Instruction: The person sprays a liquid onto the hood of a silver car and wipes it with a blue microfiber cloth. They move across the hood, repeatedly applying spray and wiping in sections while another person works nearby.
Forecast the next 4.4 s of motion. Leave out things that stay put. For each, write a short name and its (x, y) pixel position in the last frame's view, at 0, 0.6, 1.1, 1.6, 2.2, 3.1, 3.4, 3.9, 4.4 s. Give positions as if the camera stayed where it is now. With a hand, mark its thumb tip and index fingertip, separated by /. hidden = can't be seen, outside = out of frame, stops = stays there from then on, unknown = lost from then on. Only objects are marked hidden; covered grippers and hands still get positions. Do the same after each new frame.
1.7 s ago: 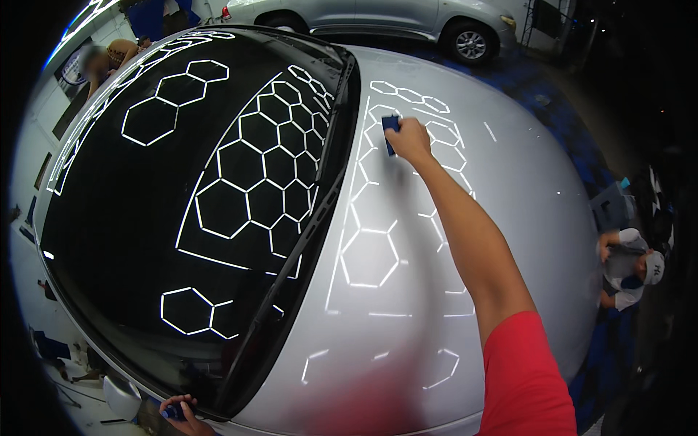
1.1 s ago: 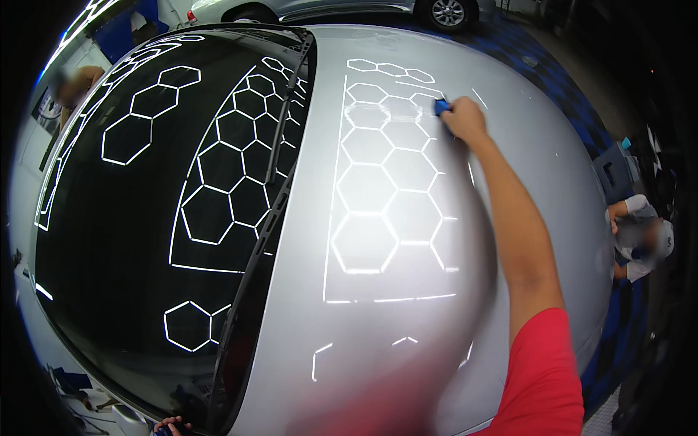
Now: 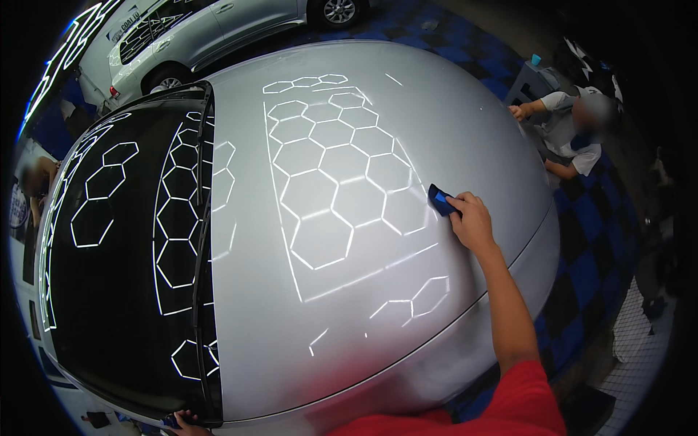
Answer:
blue microfiber applicator pad: (442, 202) (237, 261) (265, 294) (288, 269) (324, 281) (326, 150) (353, 206) (349, 131) (378, 130)
left hand: (171, 413)/(169, 412) (202, 433)/(193, 430) outside outside/(186, 435) outside/(194, 435) (182, 435)/(191, 430) (178, 435)/(189, 431) (174, 428)/(179, 426) (169, 426)/(171, 424)
right hand: (454, 210)/(448, 199) (250, 251)/(236, 251) (275, 275)/(266, 272) (303, 251)/(293, 249) (343, 266)/(320, 262) (346, 152)/(335, 148) (373, 202)/(364, 197) (368, 136)/(360, 133) (400, 135)/(387, 130)

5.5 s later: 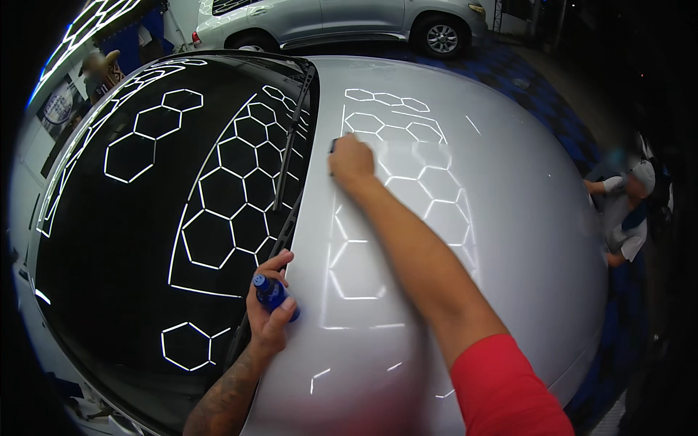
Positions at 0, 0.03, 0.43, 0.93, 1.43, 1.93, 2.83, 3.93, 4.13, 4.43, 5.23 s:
blue microfiber applicator pad: (334, 148) (322, 149) (507, 177) (304, 186) (521, 201) (465, 216) (554, 262) (279, 355) (474, 351) (474, 366) (529, 361)
small blue spray bottle: (275, 296) (275, 296) (273, 296) (271, 290) (215, 356) (187, 403) outside outside outside outside outside
left hand: (290, 302)/(284, 282) (290, 302)/(285, 282) (288, 302)/(282, 282) (284, 294)/(280, 271) (233, 363)/(222, 332) (206, 417)/(191, 374) outside outside outside outside outside
right hand: (338, 155)/(342, 153) (329, 158)/(333, 155) (503, 181)/(506, 183) (319, 195)/(323, 195) (514, 205)/(516, 207) (466, 227)/(467, 227) (544, 267)/(544, 269) (301, 363)/(304, 364) (471, 363)/(471, 355) (470, 380)/(470, 379) (533, 373)/(533, 363)

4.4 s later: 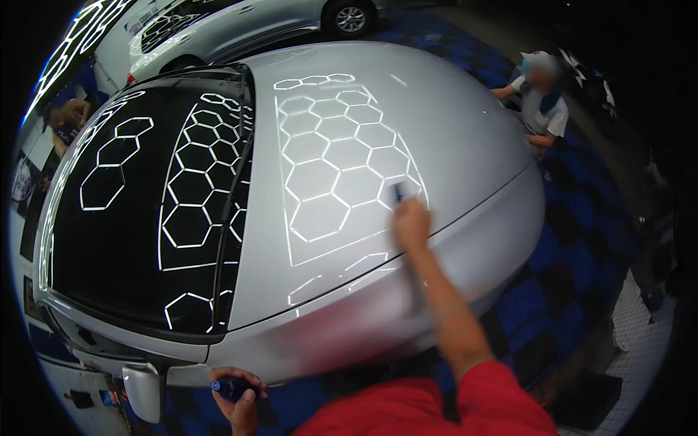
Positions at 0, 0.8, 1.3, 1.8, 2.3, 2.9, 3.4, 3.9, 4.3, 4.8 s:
blue microfiber applicator pad: (399, 195) (458, 195) (434, 149) (526, 204) (544, 183) (483, 110) (375, 73) (450, 82) (480, 90) (502, 116)
small blue spray bottle: (232, 388) (399, 320) (517, 319) (511, 223) (540, 157) (503, 181) (511, 197) (513, 195) (516, 182) (513, 188)
left hand: (251, 393)/(234, 371) (422, 317)/(394, 306) (526, 306)/(504, 308) (515, 233)/(510, 212) (541, 168)/(549, 156) (509, 176)/(503, 175) (514, 191)/(508, 187) (516, 192)/(510, 187) (519, 183)/(513, 178) (515, 188)/(510, 183)
right hand: (402, 207)/(404, 210) (469, 207)/(463, 197) (447, 156)/(439, 153) (532, 198)/(523, 205) (547, 177)/(536, 182) (485, 106)/(481, 111) (378, 79)/(379, 79) (454, 86)/(451, 83) (485, 95)/(482, 91) (506, 121)/(503, 114)

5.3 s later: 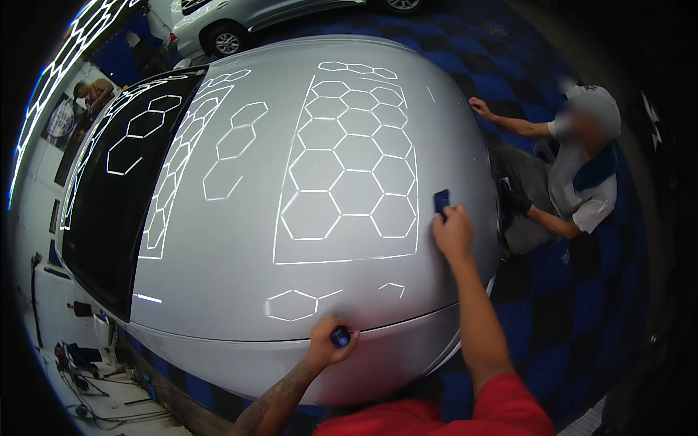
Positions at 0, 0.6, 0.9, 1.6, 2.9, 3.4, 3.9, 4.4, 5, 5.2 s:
blue microfiber applicator pad: (442, 203) (286, 217) (307, 123) (326, 175) (370, 203) (393, 123) (401, 223) (405, 192) (428, 236) (432, 154)
small blue spray bottle: (340, 337) (357, 338) (358, 351) (347, 353) (356, 339) (354, 333) (356, 316) (351, 313) (324, 317) (323, 315)
left hand: (357, 334)/(348, 328) (372, 334)/(363, 327) (373, 345)/(365, 336) (366, 347)/(356, 340) (374, 334)/(366, 325) (372, 328)/(362, 321) (374, 313)/(362, 308) (367, 308)/(355, 306) (329, 304)/(325, 308) (329, 303)/(326, 308)
right hand: (439, 216)/(445, 214) (304, 216)/(289, 212) (321, 124)/(312, 125) (345, 179)/(330, 172) (389, 213)/(378, 201) (407, 132)/(399, 125) (416, 238)/(405, 222) (423, 199)/(409, 189) (444, 234)/(430, 225) (447, 163)/(436, 156)

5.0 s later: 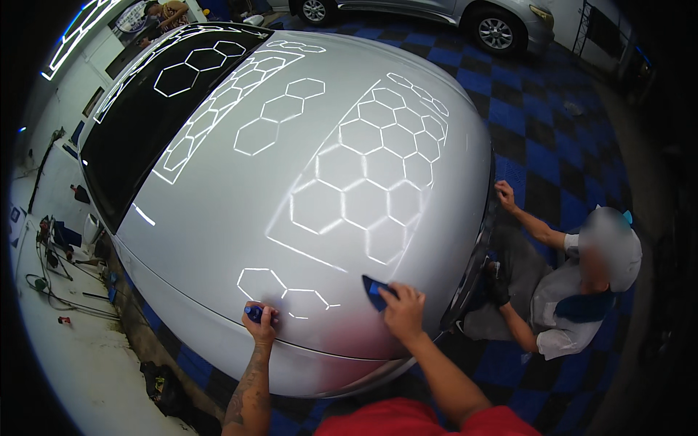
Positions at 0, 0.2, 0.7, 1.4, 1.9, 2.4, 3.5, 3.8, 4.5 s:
blue microfiber applicator pad: (377, 292) (424, 217) (412, 286) (471, 226) (446, 290) (457, 267) (308, 140) (449, 207) (351, 167)
small blue spray bottle: (257, 314) (258, 312) (255, 312) (258, 314) (274, 300) (261, 319) (279, 346) (274, 336) (282, 336)
left hand: (266, 306)/(263, 307) (266, 305)/(264, 307) (266, 304)/(261, 305) (267, 308)/(264, 309) (286, 295)/(278, 299) (272, 315)/(268, 311) (294, 345)/(288, 335) (288, 336)/(283, 328) (296, 336)/(290, 328)
right hand: (393, 297)/(384, 284) (434, 233)/(427, 222) (425, 295)/(420, 279) (476, 247)/(474, 232) (452, 312)/(457, 295) (465, 284)/(465, 269) (309, 147)/(316, 146) (445, 215)/(453, 207) (342, 175)/(352, 178)

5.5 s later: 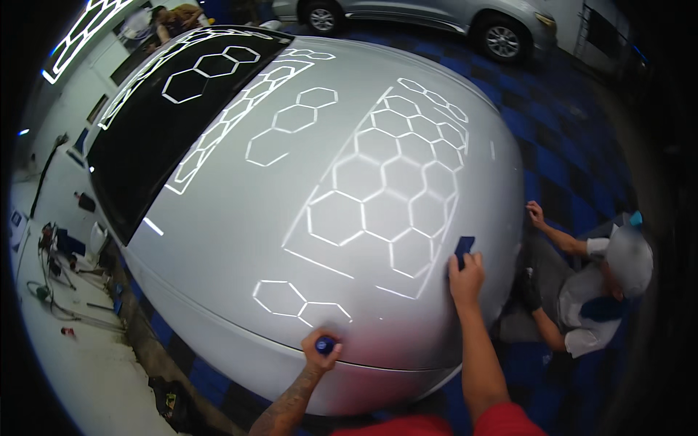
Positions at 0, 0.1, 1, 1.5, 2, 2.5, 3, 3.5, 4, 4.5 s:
blue microfiber applicator pad: (465, 250) (447, 241) (504, 294) (426, 273) (445, 271) (317, 225) (314, 224) (426, 289) (492, 344) (297, 388)
small blue spray bottle: (325, 346) (327, 345) (335, 343) (310, 338) (332, 341) (250, 376) (224, 384) (234, 379) (290, 401) (259, 385)
left hand: (339, 344)/(333, 338) (342, 344)/(335, 338) (350, 342)/(342, 336) (327, 338)/(322, 330) (345, 342)/(341, 335) (263, 381)/(263, 371) (238, 387)/(233, 378) (250, 385)/(246, 374) (297, 411)/(301, 394) (257, 387)/(267, 386)
right hand: (455, 260)/(461, 262) (432, 248)/(439, 251) (497, 293)/(504, 292) (427, 291)/(432, 278) (433, 281)/(441, 284) (319, 240)/(325, 231) (314, 235)/(317, 236) (418, 301)/(426, 292) (499, 343)/(497, 342) (309, 391)/(296, 383)

